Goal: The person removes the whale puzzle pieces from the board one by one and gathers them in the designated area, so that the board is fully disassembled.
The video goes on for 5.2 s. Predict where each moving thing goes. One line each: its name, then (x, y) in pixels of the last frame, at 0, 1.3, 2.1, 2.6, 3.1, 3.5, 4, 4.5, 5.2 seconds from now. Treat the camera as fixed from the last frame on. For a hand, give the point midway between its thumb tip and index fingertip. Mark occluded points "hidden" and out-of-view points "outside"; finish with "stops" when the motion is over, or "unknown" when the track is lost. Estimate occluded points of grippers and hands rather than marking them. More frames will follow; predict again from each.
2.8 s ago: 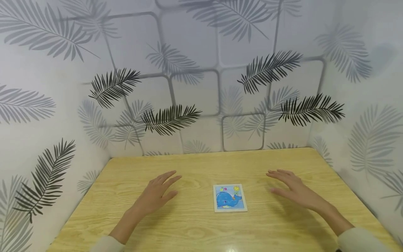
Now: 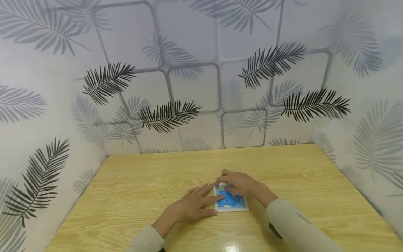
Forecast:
light blue corner puzzle piece: (221, 188) (223, 186) (225, 185) (230, 184) (234, 186) (243, 183) (256, 183) (260, 186) (261, 188)
right hand: (220, 183) (219, 182) (222, 182) (225, 182) (234, 178) (243, 177) (255, 177) stops

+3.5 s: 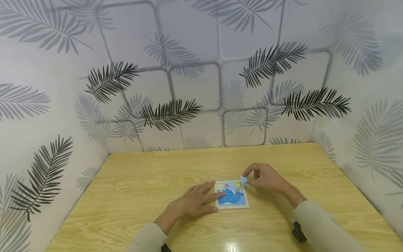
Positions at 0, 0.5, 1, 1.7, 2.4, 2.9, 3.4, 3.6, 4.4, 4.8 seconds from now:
light blue corner puzzle piece: (244, 181) (256, 181) (261, 184) (261, 186) hidden hidden hidden hidden hidden hidden
right hand: (244, 175) (255, 175) (258, 179) (257, 176) (243, 177) (234, 180) (227, 182) (227, 182) (226, 182) (229, 179)

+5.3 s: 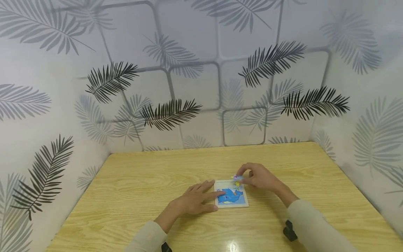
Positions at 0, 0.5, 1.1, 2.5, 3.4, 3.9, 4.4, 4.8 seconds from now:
puzzle piece with pink spot: (238, 178) (250, 179) (268, 180) (275, 183) stops
right hand: (237, 174) (249, 174) (265, 176) (271, 178) (261, 171) (249, 174) (236, 178) (234, 182)

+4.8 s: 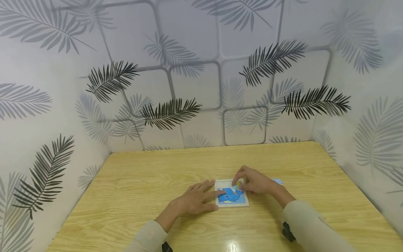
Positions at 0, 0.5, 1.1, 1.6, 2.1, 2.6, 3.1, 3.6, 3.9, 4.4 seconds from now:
puzzle piece with yellow star: (239, 184) (240, 183) (248, 182) (265, 178) (279, 178) (287, 179) (293, 182) stops
right hand: (234, 182) (235, 183) (247, 177) (262, 173) (276, 172) (283, 174) (287, 177) (281, 173) (260, 172) (239, 176)

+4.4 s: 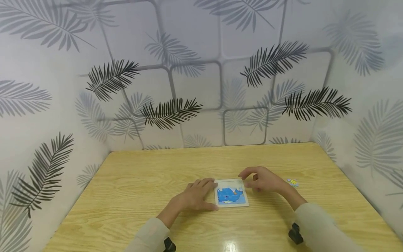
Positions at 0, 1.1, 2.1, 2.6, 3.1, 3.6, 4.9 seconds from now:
blue whale-head puzzle piece: (222, 193) (223, 193) (224, 192) (224, 192) (232, 189) (251, 185) (266, 196)
right hand: (240, 176) (222, 187) (221, 187) (222, 188) (231, 184) (248, 180) (261, 190)

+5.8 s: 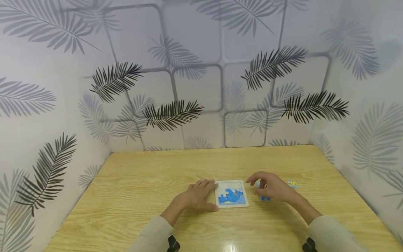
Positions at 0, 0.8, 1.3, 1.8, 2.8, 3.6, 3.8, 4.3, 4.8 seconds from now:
blue whale-body puzzle piece: (230, 194) (231, 194) (231, 192) (230, 192) (235, 188) (265, 188) (270, 189) (281, 195) (281, 197)
right hand: (248, 182) (228, 188) (228, 187) (228, 187) (234, 181) (262, 182) (268, 183) (277, 188) (275, 187)

